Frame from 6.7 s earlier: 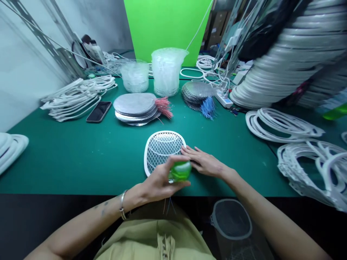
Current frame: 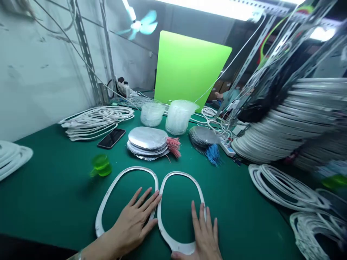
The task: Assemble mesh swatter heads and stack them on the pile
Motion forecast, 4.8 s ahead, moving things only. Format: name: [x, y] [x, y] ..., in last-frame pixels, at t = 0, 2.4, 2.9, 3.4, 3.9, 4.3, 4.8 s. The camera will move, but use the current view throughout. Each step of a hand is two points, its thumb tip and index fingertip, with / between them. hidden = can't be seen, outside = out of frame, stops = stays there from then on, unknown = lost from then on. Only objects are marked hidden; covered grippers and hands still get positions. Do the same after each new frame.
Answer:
white oval swatter frame: [182, 211] [180, 202] stops
metal mesh with blue wire: hidden hidden [206, 132] [215, 124] [195, 179] [189, 210] [186, 207]
left hand: [156, 218]/[164, 197] [208, 159]/[202, 164] [213, 138]/[208, 145] [217, 133]/[212, 132] [192, 185]/[185, 174] [182, 215]/[177, 201] [169, 201]/[158, 184]

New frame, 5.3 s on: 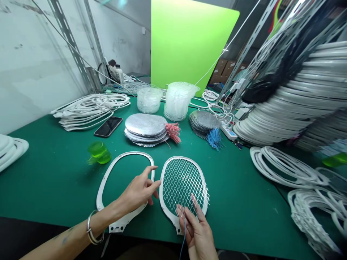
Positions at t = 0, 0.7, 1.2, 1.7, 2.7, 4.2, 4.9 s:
left hand: [163, 179]/[158, 167] [188, 192]/[187, 175] [186, 194]/[185, 175] [184, 194]/[185, 175] [179, 259]/[189, 257] [172, 192]/[180, 180] unknown
right hand: [184, 203]/[193, 198] [181, 204]/[188, 200] [191, 218]/[186, 212] [179, 212]/[182, 182] [180, 226]/[175, 186] [184, 121]/[186, 126] [189, 85]/[188, 87]

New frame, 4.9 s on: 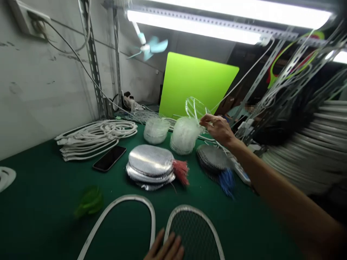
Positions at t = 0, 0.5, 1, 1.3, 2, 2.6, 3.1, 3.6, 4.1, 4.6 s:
clear plastic ribbed spacer: [197, 114] outside outside outside outside outside outside outside stops
right hand: [201, 127]/[200, 128] outside [196, 214]/[194, 214] [198, 209]/[196, 212] [197, 216]/[194, 220] [199, 224]/[192, 211] outside outside outside outside

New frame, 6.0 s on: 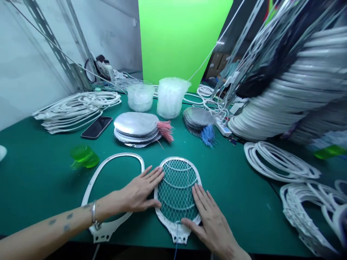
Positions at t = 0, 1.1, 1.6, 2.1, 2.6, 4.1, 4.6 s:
white oval swatter frame: [113, 192] [153, 179] [157, 173] [154, 186] [154, 186] [157, 181] [157, 181]
white oval swatter frame: [178, 194] [223, 202] stops
metal mesh with blue wire: [178, 192] [223, 201] stops
metal mesh with blue wire: hidden [199, 114] [200, 111] [177, 147] [156, 183] [156, 181] [155, 179]
clear plastic ribbed spacer: [179, 190] [223, 200] stops
left hand: [163, 207]/[169, 175] [184, 194]/[188, 168] [170, 174]/[174, 162] [169, 144]/[166, 140] [142, 176]/[138, 164] [155, 189]/[160, 172] [141, 225]/[155, 205]
right hand: [188, 217]/[194, 186] [213, 135]/[214, 137] [216, 98]/[214, 100] [189, 169]/[185, 171] [153, 199]/[163, 193] [164, 209]/[163, 200] [149, 208]/[145, 183]

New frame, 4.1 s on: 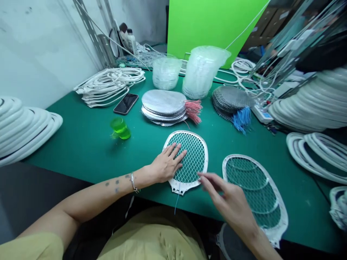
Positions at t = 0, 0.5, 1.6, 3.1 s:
left hand: [182, 165]/[186, 151] [173, 191]/[185, 178] [177, 202]/[180, 204] [180, 202]/[183, 208]
right hand: [195, 182]/[192, 175] [177, 179]/[173, 158] [177, 184]/[174, 157] [178, 187]/[173, 157]

